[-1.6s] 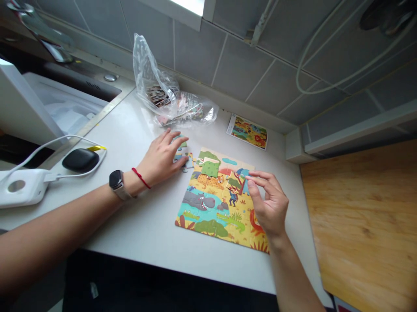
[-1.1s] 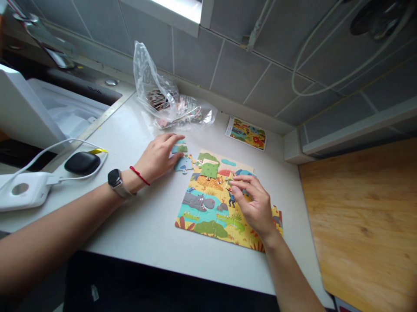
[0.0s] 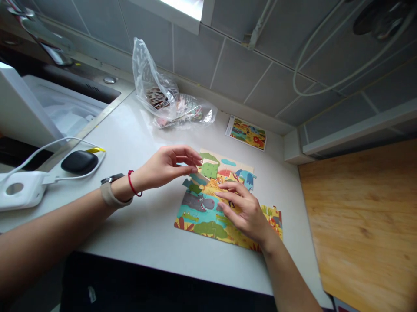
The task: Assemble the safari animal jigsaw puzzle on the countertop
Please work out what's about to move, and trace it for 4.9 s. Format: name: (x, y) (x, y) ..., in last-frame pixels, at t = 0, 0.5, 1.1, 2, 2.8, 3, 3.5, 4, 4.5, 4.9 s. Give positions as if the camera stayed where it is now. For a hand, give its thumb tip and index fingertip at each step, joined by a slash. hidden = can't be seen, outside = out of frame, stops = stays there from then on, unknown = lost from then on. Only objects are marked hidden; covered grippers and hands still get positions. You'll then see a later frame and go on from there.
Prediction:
green and blue puzzle edge piece: (197, 179) (212, 201) (261, 177) stops
light blue elephant puzzle piece: (184, 162) (184, 162) (184, 162) (184, 162) (185, 164) (184, 164) (197, 189) (203, 196) (253, 187) (261, 191)
left hand: (200, 171)/(198, 164) (206, 191)/(209, 189) (204, 189)/(209, 190) (204, 187)/(207, 191) (192, 166)/(199, 156) (193, 161)/(197, 154) (203, 184)/(208, 173) (208, 202)/(218, 191) (205, 190)/(213, 190) (204, 189)/(211, 191)
right hand: (222, 203)/(214, 196) (219, 212)/(211, 211) (263, 174)/(264, 169) (258, 174)/(262, 169) (256, 174)/(254, 167) (253, 175)/(250, 168) (220, 221)/(211, 200) (205, 222)/(203, 218) (263, 202)/(257, 190) (262, 213)/(263, 194)

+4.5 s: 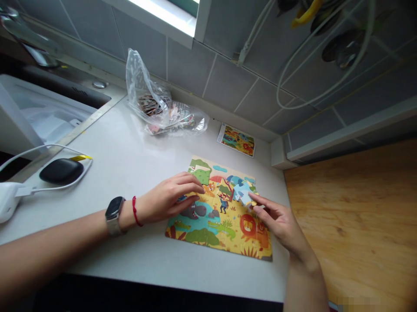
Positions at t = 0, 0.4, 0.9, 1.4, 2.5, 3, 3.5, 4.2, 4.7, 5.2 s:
light blue elephant puzzle piece: (243, 192) (250, 195) (248, 197) stops
green treetop corner puzzle piece: hidden hidden hidden hidden (261, 179) (254, 185) (256, 187) (257, 187) (260, 189) (255, 187)
left hand: (197, 197)/(204, 196) (196, 196)/(202, 197) (196, 195)/(202, 197) (196, 194)/(202, 197) (200, 183)/(211, 165) (251, 193)/(267, 174) (242, 219)/(246, 190) (220, 193)/(235, 185) (228, 187)/(245, 187) (243, 195)/(260, 179)
right hand: (252, 206)/(246, 195) (251, 217)/(252, 198) (247, 216)/(246, 200) (246, 212)/(242, 201) (269, 176)/(262, 174) (265, 181)/(260, 174) (265, 181)/(261, 178) (258, 184)/(259, 178) (258, 185)/(254, 184) (258, 185)/(252, 179)

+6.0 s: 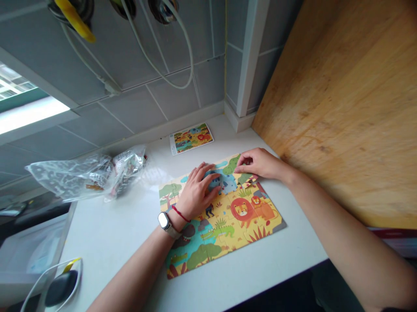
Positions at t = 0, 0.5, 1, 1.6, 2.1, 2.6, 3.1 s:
green treetop corner puzzle piece: (235, 163) (236, 163) (236, 163) (236, 163) (235, 163) (219, 171) (219, 171)
left hand: (219, 187)/(220, 176) (219, 186)/(220, 177) (219, 187)/(221, 177) (219, 186)/(221, 176) (224, 193)/(222, 174) (204, 200)/(205, 180) (202, 201)/(201, 183)
right hand: (233, 170)/(238, 170) (236, 169)/(243, 166) (237, 171)/(246, 168) (237, 171)/(245, 170) (234, 166)/(243, 166) (229, 159)/(239, 166) (212, 169)/(223, 174)

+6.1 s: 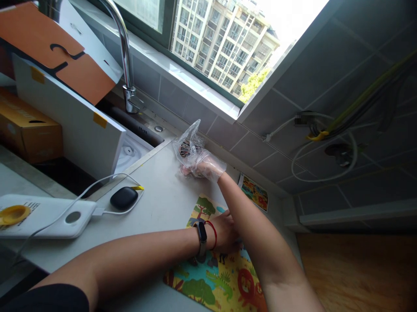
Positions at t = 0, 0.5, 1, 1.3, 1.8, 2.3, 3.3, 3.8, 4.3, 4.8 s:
clear plastic bag: hidden (233, 179) (262, 198) (269, 218) (259, 203) (224, 162) (227, 174) stops
stack of teal-backed puzzle pieces: hidden (224, 177) (259, 194) (264, 207) (262, 232) (252, 228) (243, 224) (242, 224) (246, 229) (250, 236)

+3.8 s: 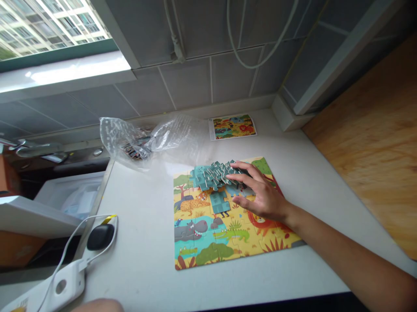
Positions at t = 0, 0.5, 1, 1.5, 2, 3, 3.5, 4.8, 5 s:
stack of teal-backed puzzle pieces: (216, 175) (228, 174) (237, 177) (232, 172) (234, 173) (219, 173) stops
red barn door puzzle piece: hidden hidden hidden hidden hidden (243, 175) (244, 189) (236, 212) (236, 212)
red barn roof puzzle piece: hidden hidden hidden hidden hidden (245, 162) (250, 171) (242, 181) (243, 186)
right hand: (231, 198)/(225, 177) (239, 181)/(237, 162) (243, 183)/(236, 165) (243, 180)/(238, 168) (245, 176)/(239, 170) (258, 168)/(248, 169) (255, 170)/(252, 166) (247, 178)/(241, 178) (247, 182)/(238, 173)

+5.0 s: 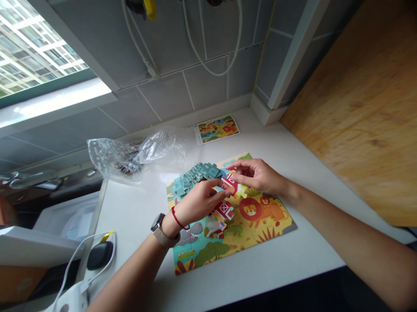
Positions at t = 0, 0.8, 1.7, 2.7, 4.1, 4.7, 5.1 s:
stack of teal-backed puzzle pieces: (198, 175) (198, 175) (198, 175) (201, 175) (173, 179) (198, 176) (201, 176)
red barn door puzzle piece: (225, 210) (233, 198) (238, 210) stops
red barn roof puzzle piece: (229, 183) hidden hidden hidden (254, 190) stops
left hand: (231, 194)/(228, 197) (225, 184)/(219, 185) (221, 193)/(228, 187) (185, 202)/(197, 169) (193, 167)/(188, 174) (177, 206)/(182, 194) (180, 199)/(180, 180)
right hand: (231, 179)/(224, 172) (233, 201)/(222, 183) (238, 198)/(238, 195) (231, 180)/(230, 182) (195, 167)/(192, 163) (205, 164)/(208, 164) (207, 168)/(218, 165)

